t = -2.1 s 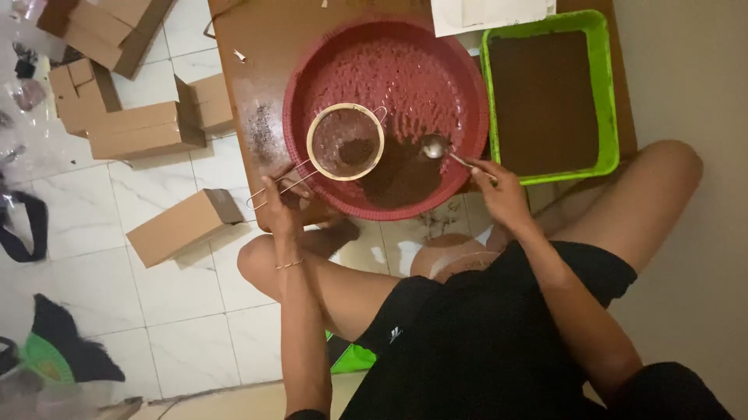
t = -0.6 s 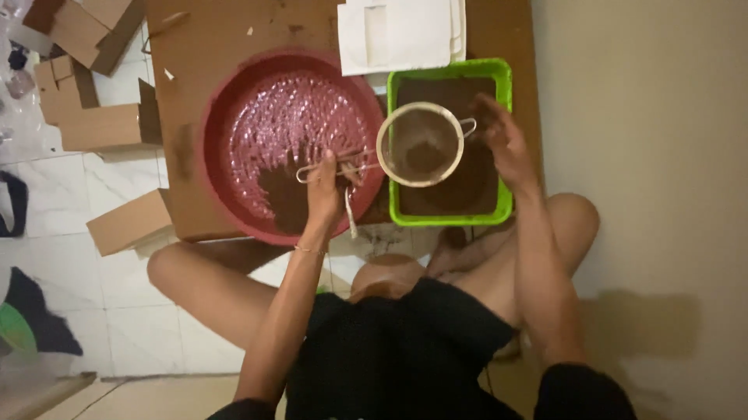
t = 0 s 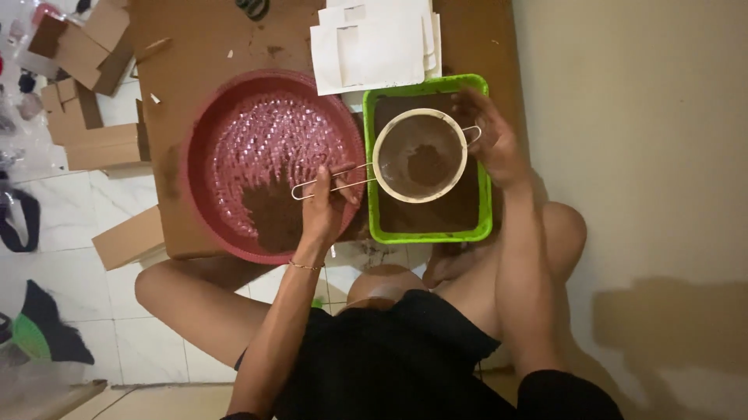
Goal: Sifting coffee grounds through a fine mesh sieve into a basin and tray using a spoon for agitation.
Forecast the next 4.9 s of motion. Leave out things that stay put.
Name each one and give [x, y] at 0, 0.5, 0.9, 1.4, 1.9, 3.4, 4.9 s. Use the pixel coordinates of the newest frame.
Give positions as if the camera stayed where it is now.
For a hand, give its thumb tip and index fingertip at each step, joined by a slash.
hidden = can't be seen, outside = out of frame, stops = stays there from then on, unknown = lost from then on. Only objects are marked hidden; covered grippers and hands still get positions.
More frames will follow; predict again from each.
fine mesh sieve with wire handle: [420, 155] [409, 154] [408, 140] [417, 137] [426, 134] [390, 126] [429, 116]
left hand: [318, 168]/[354, 166] [304, 158]/[339, 159] [303, 141]/[342, 142] [310, 128]/[347, 132] [322, 124]/[355, 132] [280, 128]/[321, 125] [322, 103]/[358, 105]
right hand: [470, 145]/[467, 88] [478, 150]/[474, 86] [466, 142]/[468, 89] [478, 145]/[475, 83] [472, 132]/[476, 83] [447, 125]/[451, 80] [483, 114]/[495, 65]

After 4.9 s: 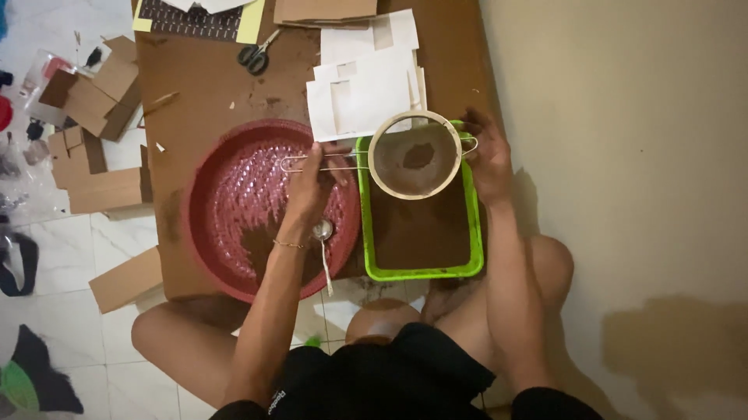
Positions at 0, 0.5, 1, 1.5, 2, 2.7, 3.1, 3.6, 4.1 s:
fine mesh sieve with wire handle: [414, 155] [409, 161] [407, 146] [414, 167] [406, 168] [407, 168] [408, 170] [405, 175] [404, 175]
left hand: [315, 144]/[349, 145] [307, 145]/[344, 186] [310, 152]/[348, 157] [320, 164]/[350, 170] [314, 159]/[346, 188] [330, 164]/[346, 186] [322, 163]/[348, 181] [319, 175]/[341, 193] [303, 172]/[335, 187]
right hand: [462, 153]/[471, 110] [458, 154]/[470, 111] [458, 160]/[467, 110] [455, 156]/[463, 114] [459, 164]/[462, 114] [456, 168]/[462, 119] [466, 167]/[467, 116] [465, 170]/[466, 126] [454, 177]/[460, 121]

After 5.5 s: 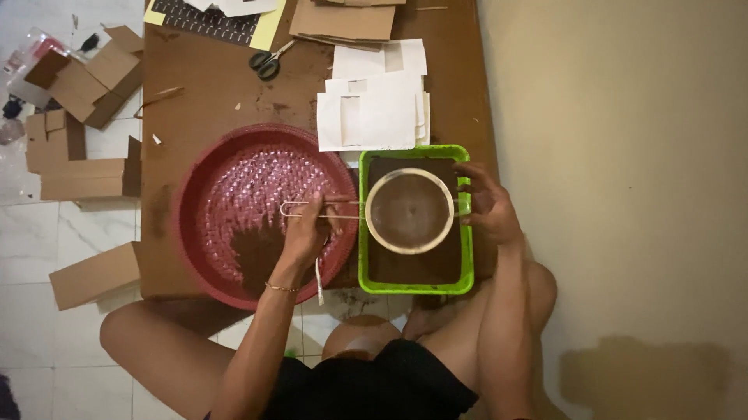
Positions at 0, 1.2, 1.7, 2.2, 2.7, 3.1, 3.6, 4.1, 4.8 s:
fine mesh sieve with wire handle: [409, 211] [222, 203] [191, 185] [194, 195] [194, 196] [202, 206] [185, 190] [191, 180] [195, 182]
metal spoon: [318, 270] [296, 246] [284, 228] [274, 255] [226, 247] [198, 226] [232, 220] [198, 234] [222, 245]
left hand: [315, 190]/[345, 217] [136, 220]/[179, 238] [102, 223]/[156, 229] [108, 223]/[155, 215] [109, 221]/[162, 221] [117, 219]/[169, 236] [102, 220]/[155, 226] [108, 225]/[151, 207] [109, 228]/[145, 210]
right hand: [452, 225]/[458, 166] [334, 285]/[348, 305] [334, 257]/[345, 269] [335, 284]/[345, 302] [308, 272]/[304, 306] [271, 254]/[284, 254] [303, 255]/[307, 261] [280, 250]/[283, 241] [303, 260]/[298, 248]

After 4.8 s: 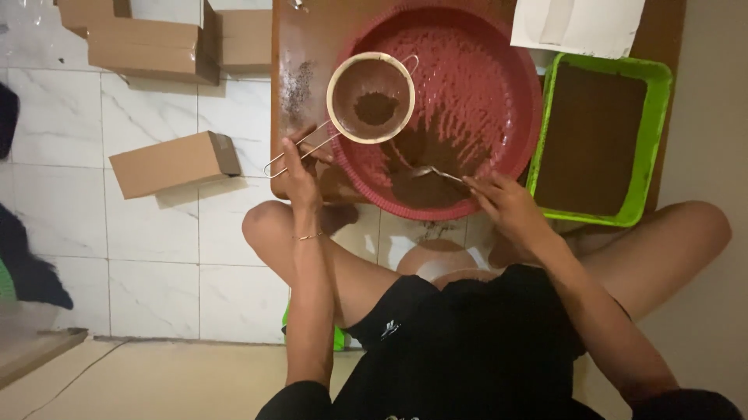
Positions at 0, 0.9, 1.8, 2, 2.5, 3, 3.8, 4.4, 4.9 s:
fine mesh sieve with wire handle: [370, 98] [370, 100] [375, 103] [375, 102] [383, 104] [403, 114] [407, 122] [427, 131] [407, 124]
metal spoon: [442, 174] [428, 144] [486, 98] [473, 140] [514, 144] [523, 168] [523, 157] [495, 139] [508, 158]
left hand: [277, 143]/[306, 125] [282, 141]/[309, 126] [287, 140]/[314, 126] [289, 140]/[316, 127] [292, 139]/[322, 133] [317, 139]/[343, 128] [320, 142]/[347, 132] [341, 137]/[376, 151] [316, 141]/[346, 131]
right hand: [475, 195]/[466, 182] [451, 165]/[439, 150] [496, 114]/[488, 111] [491, 151]/[481, 141] [536, 162]/[529, 152] [537, 189]/[527, 184] [539, 185]/[529, 178] [511, 170]/[505, 153] [517, 173]/[510, 171]

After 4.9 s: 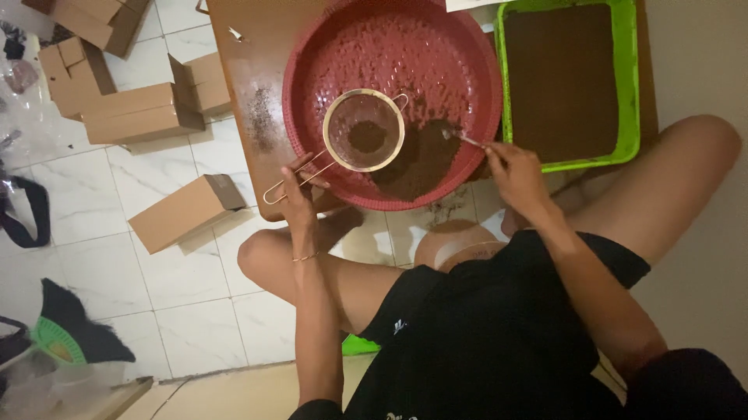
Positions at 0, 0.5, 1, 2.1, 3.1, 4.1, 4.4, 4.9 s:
fine mesh sieve with wire handle: [363, 131] [374, 132] [371, 128] [369, 131] [570, 91] [592, 73] [593, 69] [588, 63]
metal spoon: [465, 139] [429, 126] [472, 130] [466, 180] stops
left hand: [278, 172]/[307, 154] [287, 170]/[318, 153] [284, 167]/[314, 151] [285, 173]/[308, 155] [469, 100]/[487, 100] [483, 63]/[510, 70] [484, 55]/[506, 70] [480, 40]/[510, 52]
right hand: [487, 148]/[482, 147] [465, 159]/[455, 140] [499, 152]/[488, 143] [577, 175]/[580, 142] [631, 93]/[630, 33] [671, 76]/[662, 11] [642, 67]/[661, 2] [663, 69]/[658, 1]

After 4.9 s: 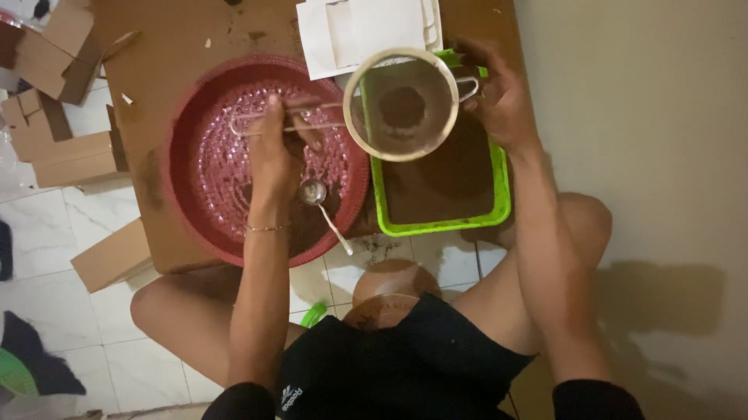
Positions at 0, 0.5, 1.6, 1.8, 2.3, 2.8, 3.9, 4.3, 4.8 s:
fine mesh sieve with wire handle: [400, 105] [421, 77] [457, 78] [456, 83] [458, 87] [439, 108] [414, 116] [406, 115] [406, 103]
left hand: [273, 94]/[318, 100] [295, 75]/[339, 82] [328, 61]/[369, 74] [329, 64]/[369, 74] [327, 77]/[368, 84] [315, 96]/[357, 106] [281, 124]/[330, 125] [283, 119]/[326, 123] [277, 106]/[318, 107]
right hand: [461, 109]/[456, 43] [490, 91]/[486, 31] [522, 81]/[524, 22] [521, 81]/[526, 20] [519, 94]/[528, 26] [495, 101]/[503, 43] [470, 119]/[465, 44] [463, 108]/[468, 40] [472, 96]/[477, 33]

